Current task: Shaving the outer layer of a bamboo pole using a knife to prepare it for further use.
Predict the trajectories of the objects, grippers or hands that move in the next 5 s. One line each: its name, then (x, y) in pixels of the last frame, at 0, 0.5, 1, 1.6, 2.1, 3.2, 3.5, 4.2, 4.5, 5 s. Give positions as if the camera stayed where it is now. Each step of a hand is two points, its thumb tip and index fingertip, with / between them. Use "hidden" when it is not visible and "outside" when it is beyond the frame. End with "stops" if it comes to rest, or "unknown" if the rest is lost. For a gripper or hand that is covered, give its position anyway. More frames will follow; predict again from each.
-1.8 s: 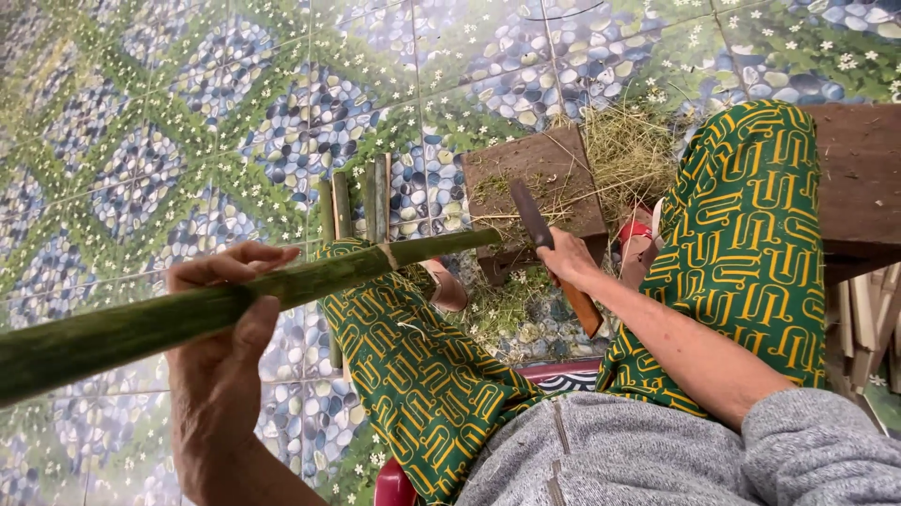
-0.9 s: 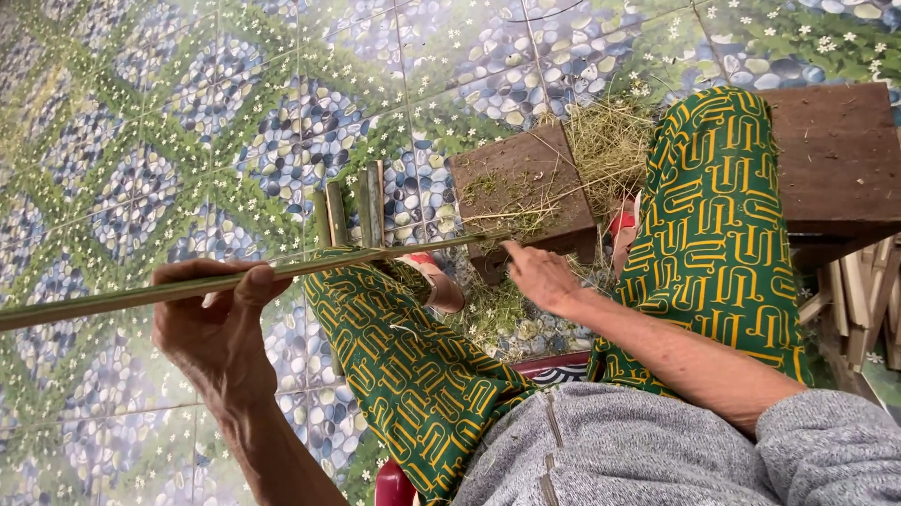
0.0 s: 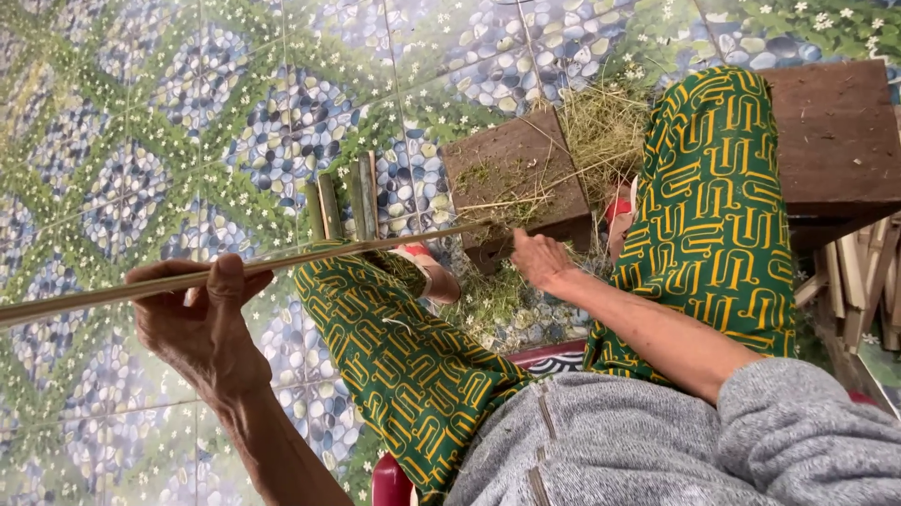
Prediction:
long split bamboo strip: (268, 264) (265, 264) (260, 265) (259, 265) (257, 272) (276, 281) (278, 283) (277, 282) (276, 279) (265, 280)
knife with orange wooden handle: (524, 245) (528, 243) (525, 243) (525, 242) (526, 247) (504, 244) (512, 244) (524, 244) (502, 245) (515, 251)
left hand: (227, 255)/(199, 274) (226, 254)/(198, 273) (221, 255)/(195, 274) (217, 255)/(191, 272) (210, 258)/(186, 277) (243, 261)/(237, 284) (245, 255)/(244, 276) (246, 254)/(244, 273) (235, 254)/(238, 271) (216, 253)/(220, 275)

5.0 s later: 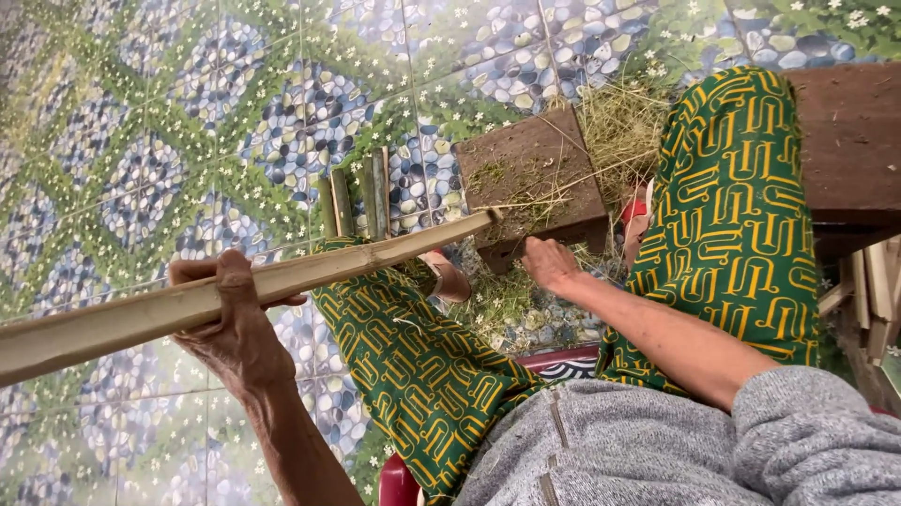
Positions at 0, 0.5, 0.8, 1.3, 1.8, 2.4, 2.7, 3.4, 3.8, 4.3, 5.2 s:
knife with orange wooden handle: (529, 249) (503, 251) (514, 247) (515, 246) (533, 249) (540, 249) (538, 242) (532, 253) (530, 250) (508, 251) (500, 251)
left hand: (231, 249)/(235, 271) (226, 251)/(231, 278) (226, 251)/(233, 279) (228, 251)/(231, 277) (226, 252)/(234, 281) (240, 246)/(244, 265) (271, 272)/(266, 269) (294, 283)/(264, 276) (299, 280)/(268, 272) (295, 274)/(265, 271) (297, 259)/(269, 266)
right hand: (523, 263)/(526, 261) (502, 261)/(508, 259) (514, 258)/(518, 259) (519, 257)/(519, 263) (538, 258)/(533, 262) (531, 253)/(539, 251) (530, 240)/(530, 228) (523, 239)/(524, 253) (518, 236)/(522, 254) (499, 237)/(502, 253) (490, 236)/(493, 251)

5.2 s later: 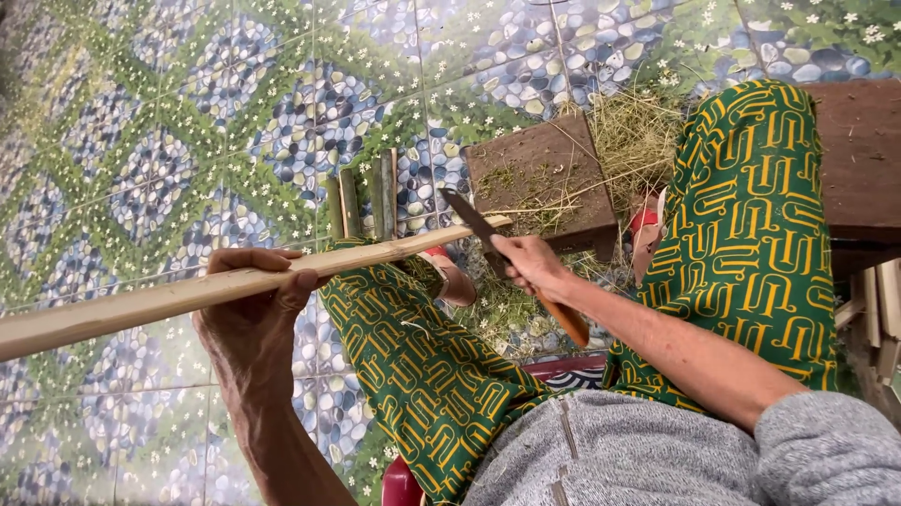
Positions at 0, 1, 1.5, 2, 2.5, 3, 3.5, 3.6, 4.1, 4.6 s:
long split bamboo strip: (290, 270) (267, 269) (275, 270) (273, 270) (275, 269) (272, 268) (273, 271) (269, 268) (273, 266) (266, 268)
knife with orange wooden handle: (507, 257) (517, 253) (534, 252) (524, 254) (504, 261) (499, 262) (515, 259) (526, 253) stops
left hand: (309, 261)/(280, 268) (291, 252)/(269, 267) stops
right hand: (497, 242)/(499, 256) (507, 239)/(509, 251) (517, 238)/(520, 251) (510, 239)/(516, 254) (485, 241)/(498, 262) (488, 240)/(497, 261) (499, 242)/(501, 258) (511, 238)/(513, 251) stops

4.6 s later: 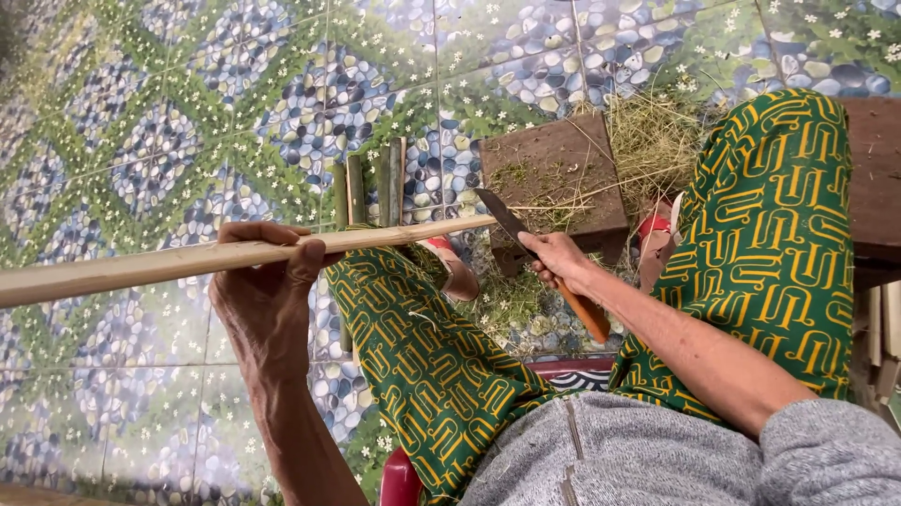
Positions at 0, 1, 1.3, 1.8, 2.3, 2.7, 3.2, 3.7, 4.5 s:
long split bamboo strip: (284, 249) (284, 247) (284, 247) (285, 247) (271, 248) (268, 249) (296, 239) (303, 250) (302, 250)
knife with orange wooden handle: (535, 253) (532, 250) (535, 250) (554, 256) (550, 255) (539, 252) (542, 243) (555, 254) (547, 258)
left hand: (317, 232)/(294, 239) (314, 230)/(291, 238) (315, 230)/(292, 238) (311, 228)/(285, 241) (288, 224)/(270, 243) (283, 221)/(267, 242) (280, 228)/(275, 245) (285, 238)/(280, 253) (290, 239)/(288, 251)
right hand: (520, 236)/(526, 250) (512, 232)/(525, 251) (514, 235)/(528, 255) (540, 241)/(544, 256) (536, 240)/(538, 254) (526, 236)/(528, 249) (530, 225)/(535, 240) (543, 242)/(546, 253) (536, 240)/(542, 251)

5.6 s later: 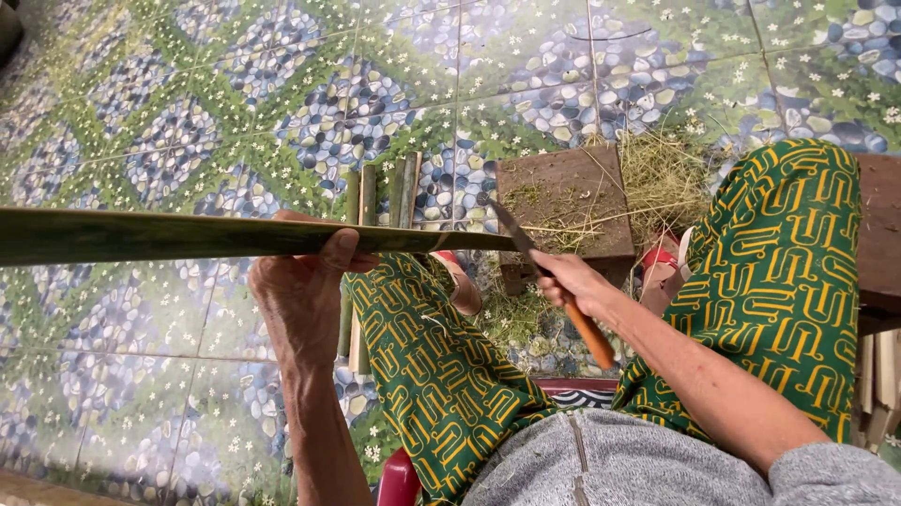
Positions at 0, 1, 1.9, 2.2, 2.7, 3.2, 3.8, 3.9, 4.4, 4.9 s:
long split bamboo strip: (296, 238) (310, 234) (327, 245) (339, 245) (342, 241) (342, 239) (335, 244) (335, 251) (332, 276) (336, 274)
knife with orange wooden handle: (546, 274) (507, 264) (555, 275) (548, 279) (514, 272) (529, 277) (516, 274) (521, 278) (494, 267) (506, 274)
left hand: (353, 225)/(347, 237) (356, 223)/(350, 236) (348, 244)/(345, 227) (354, 256)/(335, 232) (366, 247)/(335, 227) (369, 243)/(342, 225) (365, 248)/(339, 231) (369, 255)/(343, 237) (373, 271)/(346, 259) (384, 269)/(359, 256)
right hand: (529, 250)/(535, 267) (494, 242)/(505, 266) (545, 261)/(545, 272) (538, 262)/(538, 272) (508, 257)/(503, 267) (517, 259)/(513, 268) (504, 259)/(503, 272) (505, 261)/(506, 276) (497, 278)/(495, 273) (500, 285)/(503, 275)

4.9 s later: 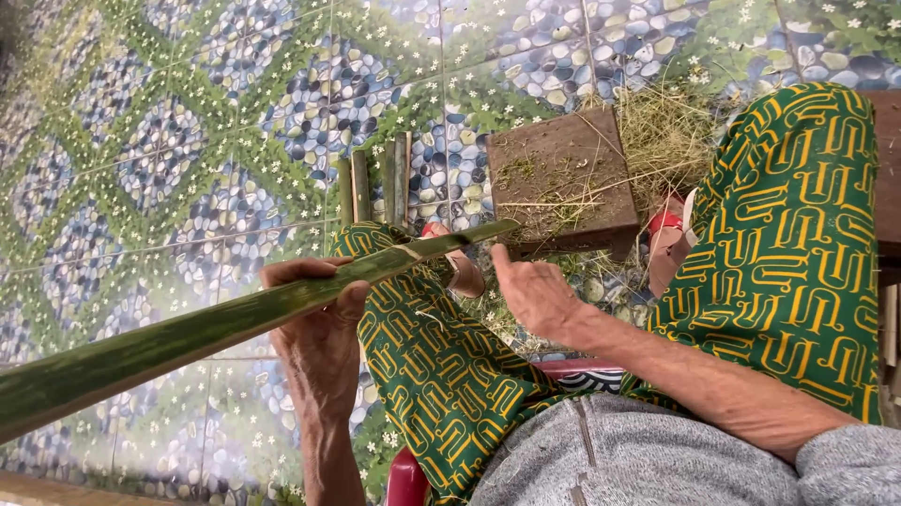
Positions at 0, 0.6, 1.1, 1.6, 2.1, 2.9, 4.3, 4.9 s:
knife with orange wooden handle: (503, 263) (495, 264) (516, 259) (512, 265) (515, 259) (534, 253) stops
left hand: (358, 284)/(331, 271) (366, 284)/(333, 272) (361, 287)/(329, 276) (359, 291)/(326, 276) (356, 293)/(326, 278) (363, 294)/(332, 282) (342, 295)/(321, 289) (336, 291)/(314, 287)
right hand: (496, 275)/(499, 264) (486, 273)/(488, 260) (504, 270)/(509, 265) (505, 272)/(509, 260) (516, 266)/(517, 252) (527, 265)/(530, 254) (532, 244)/(533, 262) (528, 242)/(540, 276)

